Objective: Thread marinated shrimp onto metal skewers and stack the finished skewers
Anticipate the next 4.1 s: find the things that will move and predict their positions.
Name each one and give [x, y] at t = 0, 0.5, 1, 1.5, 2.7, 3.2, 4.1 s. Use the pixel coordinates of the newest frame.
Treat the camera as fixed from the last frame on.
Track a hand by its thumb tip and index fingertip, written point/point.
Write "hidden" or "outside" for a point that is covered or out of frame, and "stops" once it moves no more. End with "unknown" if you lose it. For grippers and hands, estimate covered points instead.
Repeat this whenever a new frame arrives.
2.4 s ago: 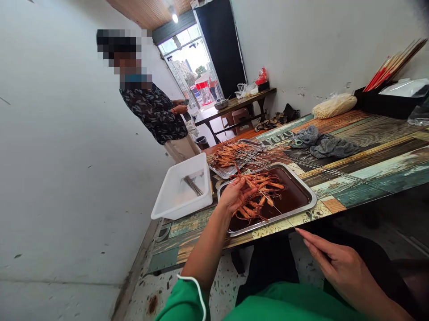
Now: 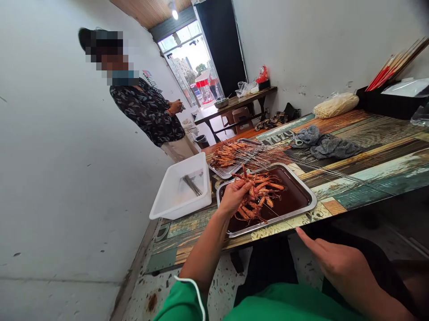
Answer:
marinated orange shrimp: [252, 188] [253, 193] [254, 193] [255, 191] [258, 191] [260, 191] [263, 194]
left hand: [252, 184]/[255, 191] [254, 186]/[258, 190] [255, 186]/[258, 189] [254, 184]/[257, 187] [254, 185]/[258, 187] [257, 186]/[262, 190] [259, 188]/[266, 192]
right hand: [318, 246]/[299, 230] [303, 244]/[290, 240] [307, 246]/[294, 234] [302, 241]/[292, 233] [301, 236]/[291, 226] [298, 233]/[287, 226] [294, 227]/[285, 220]

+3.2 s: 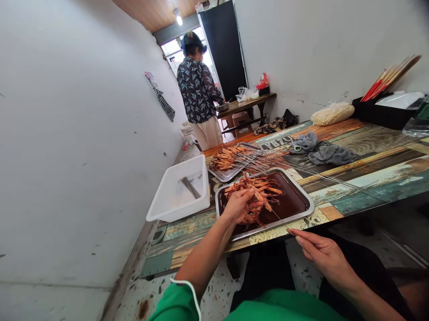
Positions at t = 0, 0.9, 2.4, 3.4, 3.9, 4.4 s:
thin metal skewer: [278, 218] [279, 217] [302, 203] [310, 200] [318, 203] [275, 166]
marinated orange shrimp: [259, 195] [262, 198] [278, 185] [282, 181] [282, 182] [248, 154]
left hand: [256, 189]/[261, 194] [258, 191]/[265, 196] [252, 188]/[252, 183] [253, 189]/[254, 183] stops
right hand: [296, 237]/[285, 230] [293, 231]/[283, 224] [324, 215]/[317, 215] [322, 212]/[318, 214] [349, 229]/[334, 219] [284, 174]/[283, 172]

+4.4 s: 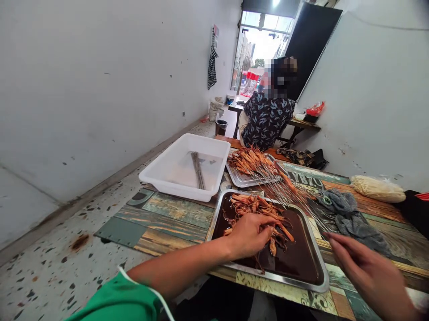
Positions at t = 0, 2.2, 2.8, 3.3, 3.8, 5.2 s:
thin metal skewer: hidden [394, 304] [364, 306] [341, 307] [329, 318] [294, 284]
left hand: [272, 229]/[282, 222] [257, 210]/[258, 206] [257, 210]/[263, 206] [272, 228]/[280, 227] [264, 223]/[249, 219] [276, 219]/[273, 213]
right hand: [322, 234]/[316, 227] [392, 314]/[378, 298] unknown

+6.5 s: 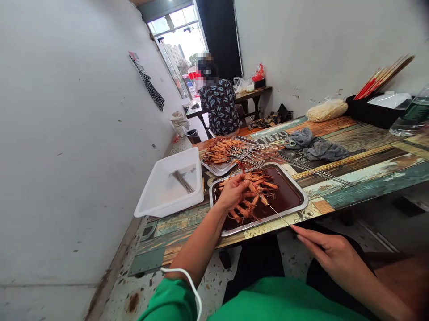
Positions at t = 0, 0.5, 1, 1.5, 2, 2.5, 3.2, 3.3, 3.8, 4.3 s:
left hand: [251, 181]/[250, 180] [252, 184]/[254, 184] [256, 186]/[257, 187] [254, 182]/[253, 184] [255, 183]/[254, 184] [256, 183]/[254, 185] [254, 182]/[254, 184] [253, 182]/[253, 183] stops
right hand: [302, 239]/[290, 228] [299, 230]/[286, 226] unknown

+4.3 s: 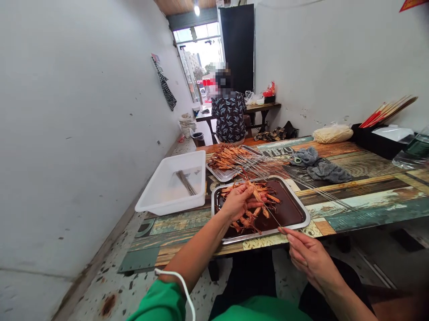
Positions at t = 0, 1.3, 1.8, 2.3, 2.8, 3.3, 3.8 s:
thin metal skewer: [277, 222] [277, 221] [275, 219] [273, 220] [271, 217] [299, 215] [300, 216]
marinated orange shrimp: [258, 197] [257, 198] [258, 199] [258, 200] [258, 200] [281, 198] [281, 199]
left hand: [255, 188]/[255, 192] [250, 186]/[252, 188] [251, 188]/[254, 190] [253, 189]/[256, 191] [251, 189]/[254, 190] [236, 179]/[235, 174] [239, 186]/[240, 179]
right hand: [287, 235]/[276, 226] [292, 243]/[283, 227] [286, 234]/[277, 227] [283, 238]/[276, 224] [274, 224]/[266, 220] [312, 230]/[302, 215] [306, 225]/[300, 219]

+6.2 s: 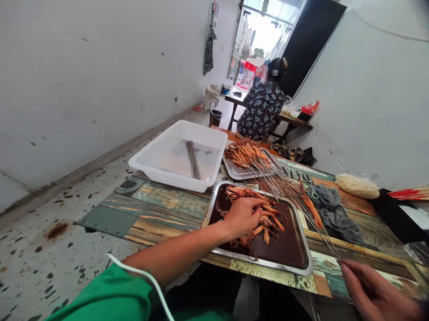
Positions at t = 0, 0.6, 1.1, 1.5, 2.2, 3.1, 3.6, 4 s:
thin metal skewer: [334, 248] [270, 172] hidden hidden hidden hidden hidden hidden
marinated orange shrimp: [311, 208] [254, 152] hidden hidden hidden hidden hidden hidden
thin metal skewer: hidden hidden [327, 242] [325, 239] [355, 271] [319, 307] [285, 274] [279, 277]
marinated orange shrimp: hidden hidden hidden hidden hidden [260, 209] [267, 217] [266, 214]
left hand: [260, 209]/[268, 204] [259, 208]/[269, 202] [263, 210]/[269, 205] [257, 201]/[261, 195] [236, 221]/[231, 221] [265, 210]/[263, 207] [267, 204]/[267, 204] [266, 209]/[265, 203]
right hand: [342, 271]/[337, 264] [262, 164]/[265, 165] [337, 239]/[336, 239] [326, 248]/[328, 242] [358, 296]/[350, 283] outside outside/[282, 295] [291, 320]/[280, 305]

